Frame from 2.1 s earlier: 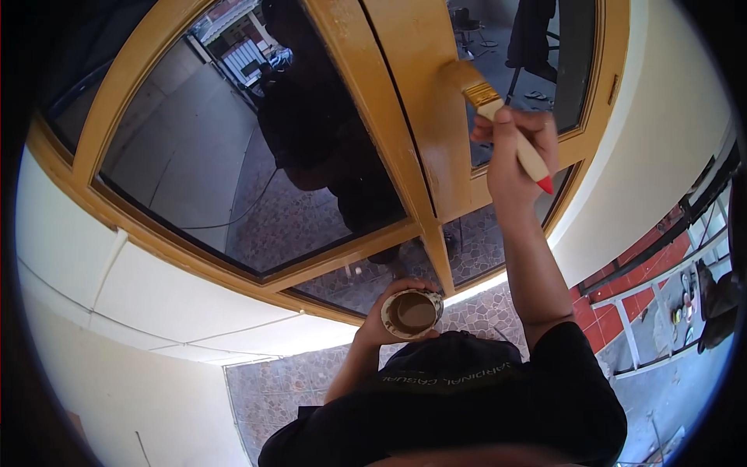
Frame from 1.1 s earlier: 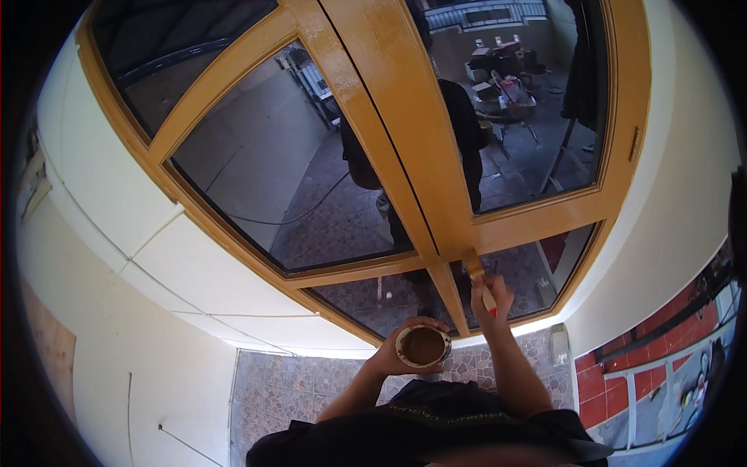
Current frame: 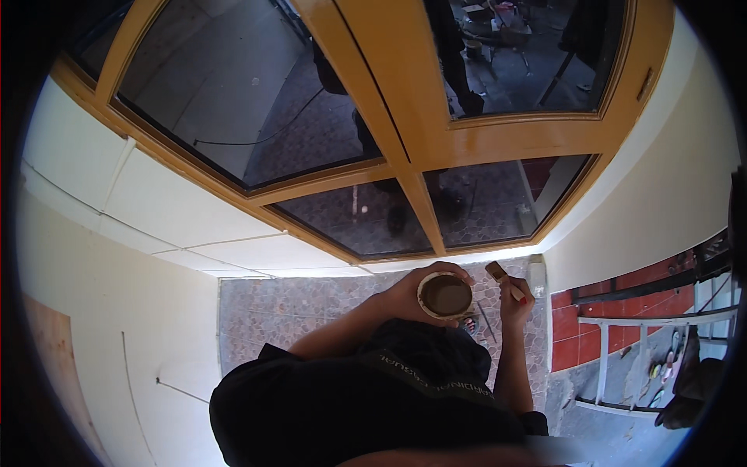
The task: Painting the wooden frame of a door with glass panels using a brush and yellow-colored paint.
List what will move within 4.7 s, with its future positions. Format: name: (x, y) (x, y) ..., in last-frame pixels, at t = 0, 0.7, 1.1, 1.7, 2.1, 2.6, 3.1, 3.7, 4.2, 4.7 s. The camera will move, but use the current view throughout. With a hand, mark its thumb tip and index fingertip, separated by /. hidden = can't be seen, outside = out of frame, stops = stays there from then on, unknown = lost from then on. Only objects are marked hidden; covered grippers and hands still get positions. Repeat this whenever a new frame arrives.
wooden paintbrush with red tip: (507, 281) (451, 231) (463, 104) (445, 111) (447, 247) (420, 262) (392, 262) (384, 260) (411, 264) (430, 262)
small can of yellow-brown paint: (445, 295) (357, 260) (344, 263) (350, 258) (363, 253) (401, 256) (395, 264) (393, 262) (381, 258) (389, 257)
left hand: (451, 330)/(466, 277) (366, 289)/(363, 238) (351, 293)/(353, 245) (360, 287)/(360, 239) (374, 279)/(372, 235) (404, 281)/(409, 236) (395, 286)/(398, 242) (394, 286)/(398, 240) (388, 284)/(390, 239) (402, 283)/(402, 239)
right hand: (507, 279)/(509, 281) (458, 236)/(462, 232) (467, 106)/(480, 103) (440, 113)/(451, 112) (453, 246)/(456, 244) (423, 265)/(423, 256) (385, 263)/(386, 254) (390, 267)/(381, 254) (415, 270)/(417, 263) (435, 263)/(437, 260)

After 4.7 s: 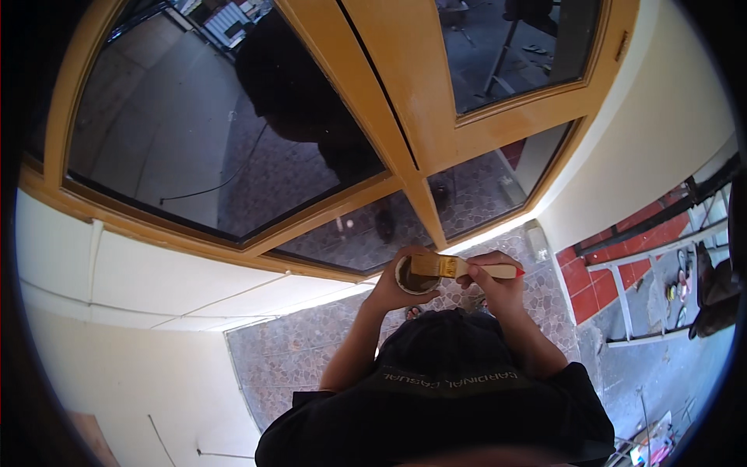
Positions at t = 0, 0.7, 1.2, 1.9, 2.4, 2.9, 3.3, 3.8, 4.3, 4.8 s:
wooden paintbrush with red tip: (465, 269) (484, 259) (491, 259) (456, 230) (449, 136) (434, 139) (426, 137) (429, 153) (454, 166) (449, 128)
small can of yellow-brown paint: (417, 274) (442, 273) (445, 269) (401, 231) (374, 229) (365, 238) (366, 240) (368, 243) (370, 247) (368, 252)
left hand: (436, 296)/(425, 253) (465, 293)/(446, 250) (467, 293)/(444, 246) (419, 266)/(409, 209) (388, 269)/(395, 210) (375, 276)/(386, 216) unknown
right hand: (470, 268)/(470, 265) (491, 254)/(488, 252) (496, 257)/(496, 253) (469, 232)/(466, 228) (454, 156)/(464, 140) (432, 156)/(447, 147) (415, 153)/(437, 146) (421, 164)/(438, 160) (447, 164)/(465, 166) (467, 134)/(467, 143)

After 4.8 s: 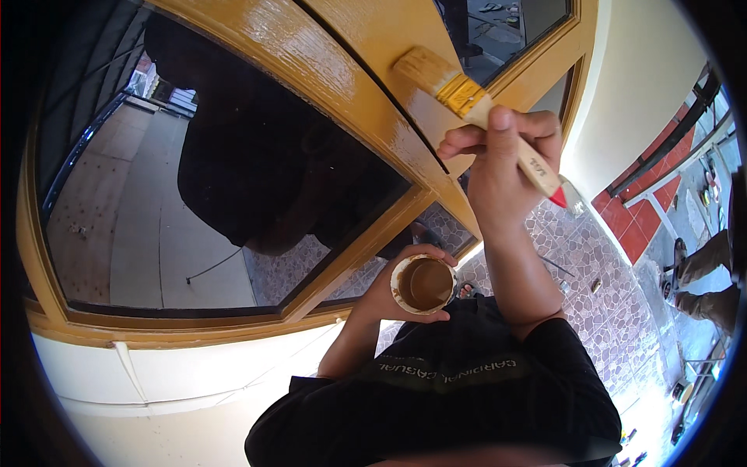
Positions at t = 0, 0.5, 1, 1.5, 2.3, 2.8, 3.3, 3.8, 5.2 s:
wooden paintbrush with red tip: (481, 114) (471, 125) (488, 133) (482, 166) (492, 187) (480, 159) (476, 134) (482, 141) (463, 102)
small can of yellow-brown paint: (424, 284) (426, 289) (424, 290) (421, 291) (421, 296) (421, 300) (428, 307) (457, 322) (478, 320)
left hand: (444, 321)/(441, 256) (445, 327)/(444, 261) (444, 327)/(443, 262) (441, 329)/(440, 265) (439, 337)/(440, 269) (441, 340)/(442, 276) (449, 342)/(447, 281) (482, 350)/(463, 288) (508, 341)/(479, 292)
right hand: (507, 114)/(507, 125) (472, 121)/(488, 135) (474, 104)/(480, 129) (485, 154)/(493, 173) (493, 172)/(497, 188) (487, 149)/(493, 163) (484, 129)/(491, 139) (482, 155)/(480, 136) (477, 112)/(459, 103)

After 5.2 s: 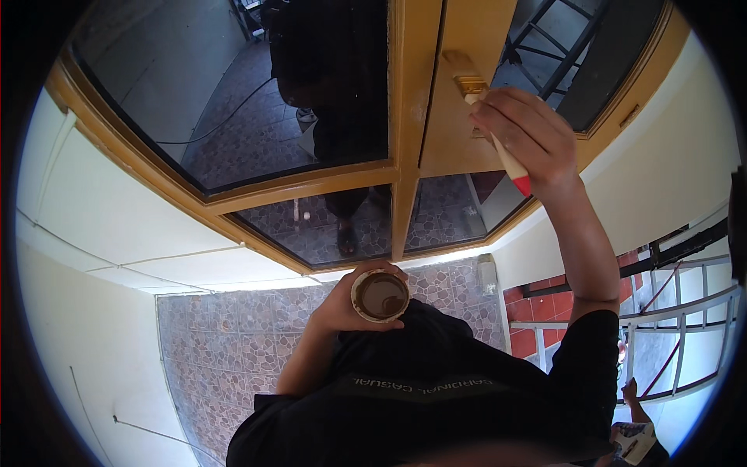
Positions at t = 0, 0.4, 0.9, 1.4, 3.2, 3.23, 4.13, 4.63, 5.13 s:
wooden paintbrush with red tip: (486, 114) (457, 187) (482, 130) (461, 164) (459, 193) (459, 190) (458, 196) (469, 184) (487, 159)
small can of yellow-brown paint: (381, 295) (372, 292) (367, 288) (375, 285) (379, 296) (379, 297) (375, 294) stops
left hand: (396, 330)/(395, 270) (392, 324)/(393, 267) (376, 325)/(390, 265) (384, 324)/(401, 262) (391, 332)/(398, 271) (391, 332)/(398, 271) unknown
right hand: (488, 128)/(484, 111) (466, 200)/(463, 189) (485, 152)/(484, 138) (469, 183)/(465, 171) (464, 207)/(456, 196) (463, 205)/(455, 193) (459, 206)/(455, 192) (465, 197)/(464, 182) (481, 170)/(482, 154)

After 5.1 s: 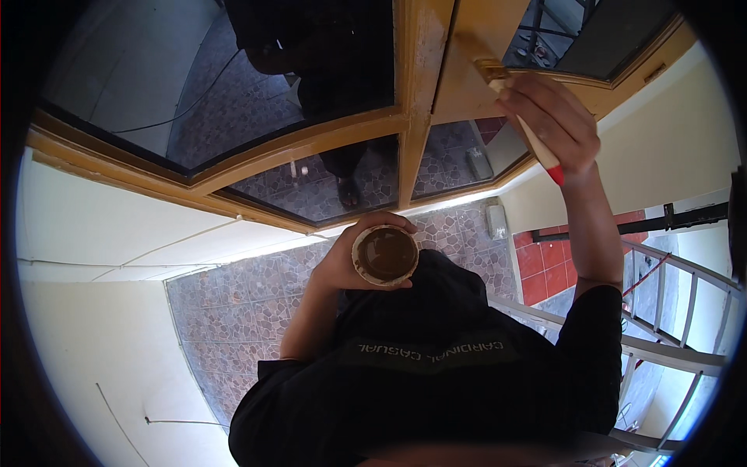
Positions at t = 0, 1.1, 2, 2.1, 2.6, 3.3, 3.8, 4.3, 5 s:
wooden paintbrush with red tip: (511, 103) (474, 161) (486, 105) (506, 74) (476, 131) (507, 76) (513, 140) (548, 109) (496, 110)
small can of yellow-brown paint: (385, 255) (388, 228) (406, 241) (404, 243) (411, 248) (413, 247) (408, 248) (376, 220) (351, 200)
left hand: (404, 292)/(403, 224) (412, 265)/(402, 200) (430, 275)/(418, 211) (430, 277)/(417, 213) (437, 280)/(420, 216) (439, 277)/(421, 214) (433, 280)/(420, 219) (392, 265)/(402, 191) (353, 248)/(385, 185)
right hand: (503, 114)/(506, 96) (480, 171)/(473, 158) (493, 115)/(487, 101) (512, 90)/(508, 70) (491, 139)/(478, 125) (514, 109)/(504, 85) (502, 147)/(500, 137) (551, 111)/(554, 104) (489, 122)/(507, 126)

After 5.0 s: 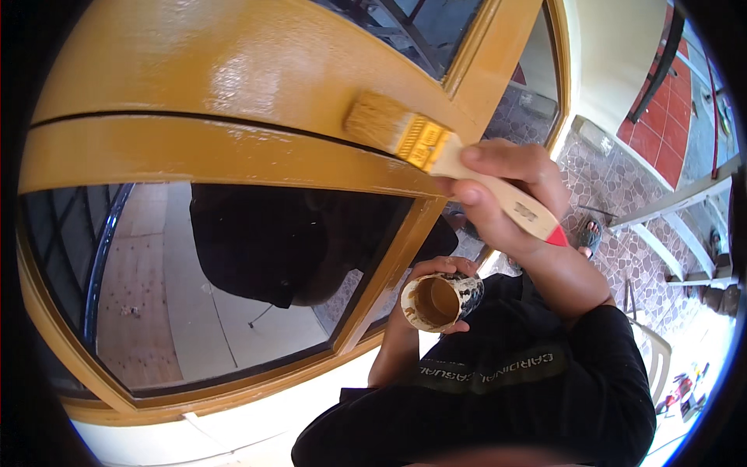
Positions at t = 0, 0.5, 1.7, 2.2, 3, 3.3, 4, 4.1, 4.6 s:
wooden paintbrush with red tip: (455, 161) (494, 169) (503, 172) (508, 168) (489, 181) (496, 186) (485, 174) (496, 175) (478, 174)
left hand: (470, 328)/(454, 270) (473, 334)/(460, 271) (483, 339)/(467, 277) (486, 338)/(469, 275) (482, 338)/(465, 276) (480, 336)/(461, 277) (483, 331)/(458, 274) stops
right hand: (461, 181)/(479, 162) (493, 179)/(505, 174) (503, 169)/(507, 172) (506, 162)/(509, 169) (497, 180)/(500, 183) (495, 180)/(501, 183) (487, 166)/(495, 170) (497, 167)/(504, 170) (473, 169)/(486, 168)

